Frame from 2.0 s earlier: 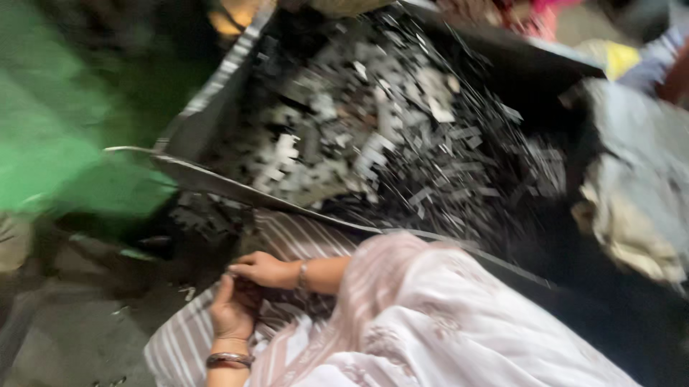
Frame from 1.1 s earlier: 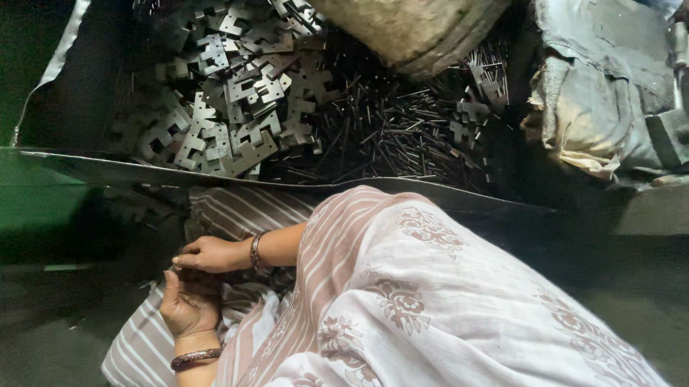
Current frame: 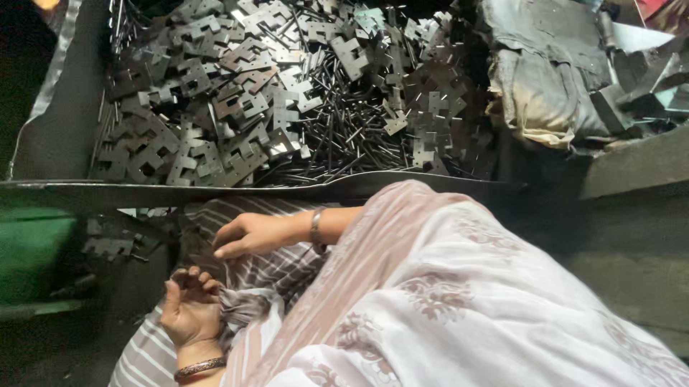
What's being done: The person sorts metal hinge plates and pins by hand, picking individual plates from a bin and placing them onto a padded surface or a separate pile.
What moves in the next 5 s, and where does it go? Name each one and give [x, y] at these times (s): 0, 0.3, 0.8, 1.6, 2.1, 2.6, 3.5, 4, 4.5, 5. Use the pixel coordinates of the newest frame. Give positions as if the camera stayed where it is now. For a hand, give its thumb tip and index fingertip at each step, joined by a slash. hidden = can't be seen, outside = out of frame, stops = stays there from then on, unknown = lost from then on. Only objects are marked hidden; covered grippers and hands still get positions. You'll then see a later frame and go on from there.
steel hinge plate: hidden hidden [219, 155] [232, 148] [260, 149] [262, 114] [261, 144] [335, 118] [575, 33] [546, 42]
steel hinge plate: hidden hidden hidden [398, 127] [387, 130] [395, 114] [395, 101] [342, 115] [577, 32] [555, 40]
steel hinge plate: hidden hidden hidden hidden [296, 150] [296, 150] [296, 150] [296, 150] [284, 160] [213, 135]
left hand: [165, 282]/[181, 273] [154, 265]/[169, 259] [236, 170]/[220, 154] [250, 162]/[255, 161] [268, 150]/[267, 155] [301, 150]/[293, 122] [263, 131]/[268, 129] [347, 145]/[342, 125] [273, 165]/[263, 155] [173, 111]/[190, 94]
right hand: [220, 254]/[217, 253] [345, 158]/[335, 153] [420, 157]/[423, 133] [411, 132]/[411, 117] [404, 154]/[398, 131] [411, 114]/[414, 107] [407, 109]/[397, 99] [364, 144]/[351, 108] [576, 64]/[598, 32] [364, 125]/[364, 99]

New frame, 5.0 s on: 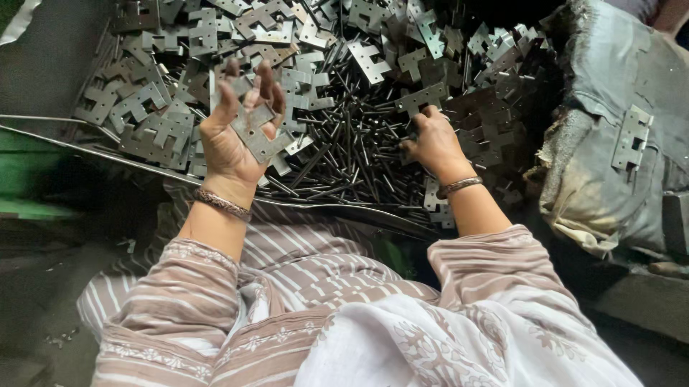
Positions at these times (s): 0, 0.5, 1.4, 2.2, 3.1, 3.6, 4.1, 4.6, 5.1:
steel hinge plate: [254, 127] [325, 158] [308, 157] [492, 124] [631, 153] [631, 153] [631, 153] hidden hidden
steel hinge plate: [415, 140] [429, 129] [403, 137] [494, 127] [639, 155] [639, 155] [639, 155] hidden hidden
steel hinge plate: hidden hidden hidden [324, 151] [310, 136] [332, 110] [309, 153] [313, 147] [456, 138]
steel hinge plate: hidden hidden hidden [417, 160] [417, 160] [413, 150] [424, 149] [416, 129] [461, 138]
left hand: [221, 83]/[244, 69] [317, 161]/[319, 157] [322, 136]/[325, 128] [313, 164]/[303, 137] [300, 146]/[314, 138] [299, 138]/[299, 93] [324, 156]/[332, 151] [325, 122]/[333, 117] [369, 148]/[366, 120]
right hand: [403, 145]/[412, 119] [465, 122]/[463, 117] [401, 150]/[411, 102] [493, 153]/[513, 115] [432, 160]/[431, 128] [406, 173]/[407, 137] [431, 148]/[436, 135] [429, 150]/[429, 121] [477, 147]/[470, 121]

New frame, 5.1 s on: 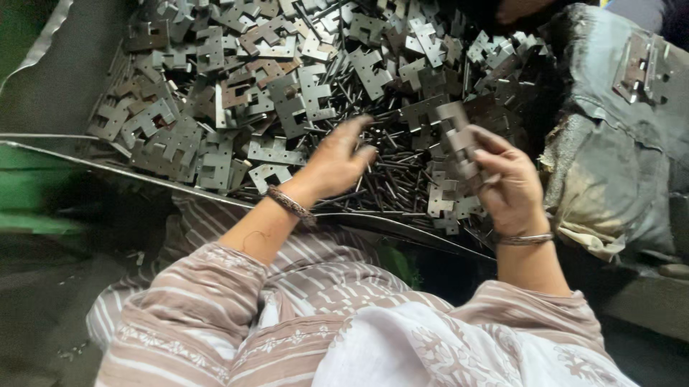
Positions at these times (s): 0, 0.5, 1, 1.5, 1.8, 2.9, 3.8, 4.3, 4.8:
steel hinge plate: [459, 145] [630, 146] [624, 157] [624, 157] [624, 157] hidden hidden hidden hidden
steel hinge plate: [463, 145] [634, 147] [634, 160] [634, 160] [634, 160] hidden hidden hidden hidden
steel hinge plate: hidden [297, 112] [262, 110] [312, 166] [308, 146] [503, 132] [627, 145] stops
steel hinge plate: hidden hidden [445, 178] [460, 156] [418, 139] [509, 134] [634, 147] stops
steel hinge plate: hidden hidden hidden hidden hidden [345, 117] [339, 162] [328, 111] [340, 159]
steel hinge plate: hidden hidden hidden hidden hidden hidden [471, 149] [493, 124] [350, 166]
left hand: [372, 154]/[368, 128] [294, 146]/[296, 131] [278, 99]/[282, 97] [315, 167]/[317, 165] [327, 136]/[333, 127] [326, 144]/[327, 122] [321, 173]/[326, 169] [321, 124]/[330, 124] [355, 137]/[359, 138]
right hand: [477, 154]/[470, 129] [614, 156]/[644, 127] [440, 196]/[448, 172] [481, 154]/[480, 136] [426, 163]/[424, 135] [494, 157]/[510, 127] [459, 170]/[460, 154] [511, 138]/[500, 142] [366, 184]/[364, 157]

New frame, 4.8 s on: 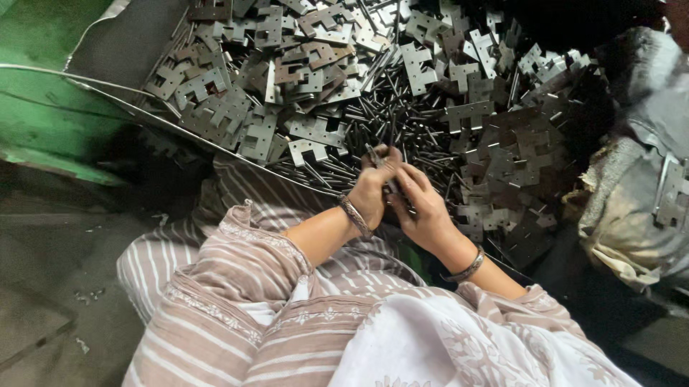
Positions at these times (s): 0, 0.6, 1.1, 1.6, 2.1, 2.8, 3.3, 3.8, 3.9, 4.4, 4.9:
steel hinge plate: [382, 172] [601, 165] outside outside outside hidden hidden hidden hidden hidden hidden
steel hinge plate: [392, 181] [611, 170] outside outside outside hidden hidden hidden hidden hidden hidden
steel hinge plate: [308, 152] [313, 153] [352, 167] [292, 95] [373, 174] [386, 174] [537, 143] [663, 195] stops
steel hinge plate: hidden hidden hidden [477, 198] [489, 182] [397, 171] [542, 144] [669, 199] [675, 201] stops
steel hinge plate: hidden hidden hidden hidden hidden hidden hidden [279, 81] [294, 89] [367, 157] [320, 92]
brownish hinge plate: hidden hidden hidden hidden hidden hidden hidden hidden hidden [467, 132] [488, 153]
left hand: [390, 149]/[392, 150] [300, 164]/[287, 126] [336, 172]/[343, 161] [303, 120]/[291, 55] [370, 171]/[374, 170] [372, 142]/[403, 150] [326, 104]/[314, 77] [310, 110]/[296, 95] [326, 126]/[303, 103] [362, 161]/[369, 141] [336, 109]/[339, 66]
right hand: [395, 197]/[397, 170] [551, 178]/[572, 154] [638, 216]/[674, 187] [467, 220]/[476, 194] [507, 176]/[509, 170] [422, 204]/[391, 191] [544, 168]/[556, 143] [625, 178]/[649, 158] [545, 154]/[564, 132] [466, 137]/[461, 118] [494, 147]/[497, 142]

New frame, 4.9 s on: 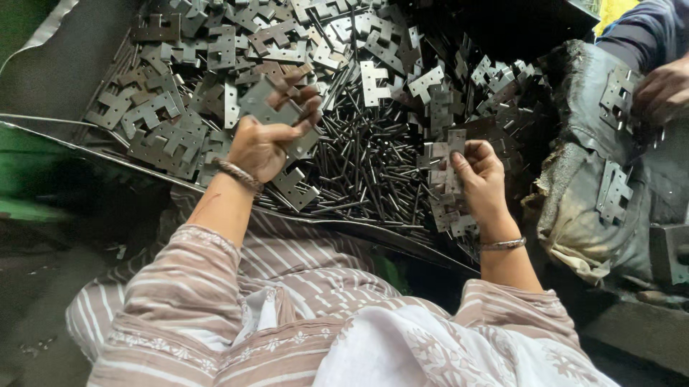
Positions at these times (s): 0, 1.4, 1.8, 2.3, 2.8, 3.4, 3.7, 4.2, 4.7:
steel hinge plate: [279, 116] [583, 133] [607, 139] [603, 173] stops
brownish hinge plate: [448, 161] [586, 134] [611, 140] [608, 175] stops
steel hinge plate: hidden [300, 159] [327, 172] [336, 195] [335, 199] [297, 161] [335, 181] [394, 160] [659, 188]
steel hinge plate: hidden hidden hidden hidden [444, 172] [464, 162] [391, 163] [401, 157] [664, 190]
left hand: [298, 130]/[297, 87] [323, 203]/[309, 190] [328, 161]/[335, 164] [329, 204]/[332, 197] [323, 206]/[335, 199] [310, 143]/[316, 144] [343, 168]/[353, 148] [348, 194]/[338, 158] [277, 172]/[265, 158]
right hand: [454, 154]/[456, 148] [582, 161]/[602, 134] [593, 180]/[619, 151] [503, 163]/[514, 153] [432, 190]/[456, 169] [487, 153]/[480, 146] [394, 165]/[399, 119] [412, 167]/[404, 142] [653, 206]/[686, 185]

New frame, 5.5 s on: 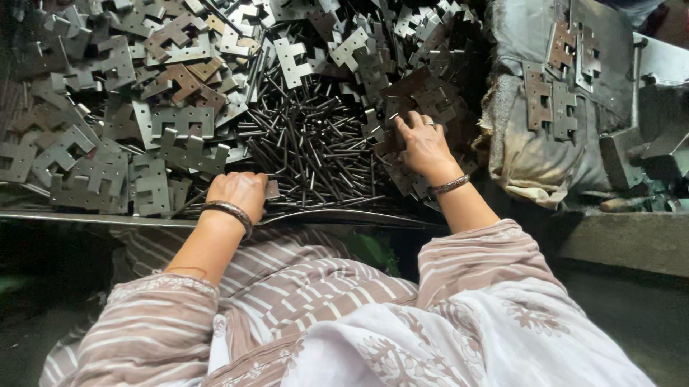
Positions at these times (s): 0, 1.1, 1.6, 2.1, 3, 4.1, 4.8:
steel hinge plate: [262, 189] [238, 190] [309, 150] [625, 108] [580, 132] [580, 132] hidden
brownish hinge plate: [396, 134] [334, 141] [314, 147] [627, 111] [586, 133] [586, 133] hidden
steel hinge plate: hidden hidden hidden [218, 156] [276, 183] [324, 143] [597, 79]
steel hinge plate: hidden hidden hidden hidden [402, 153] [332, 138] [598, 82]
steel hinge plate: hidden hidden hidden hidden [201, 158] [201, 158] [232, 157]
left hand: [259, 201]/[257, 189] [268, 162]/[271, 144] [288, 181]/[252, 145] [230, 180]/[212, 160] [263, 190]/[269, 184] [284, 144]/[258, 116] [230, 149]/[231, 148]
right hand: [401, 157]/[395, 116] [360, 114]/[355, 90] [341, 156]/[329, 126] [603, 137]/[631, 112] [406, 172]/[412, 140] [340, 156]/[331, 127] [583, 122]/[613, 90]

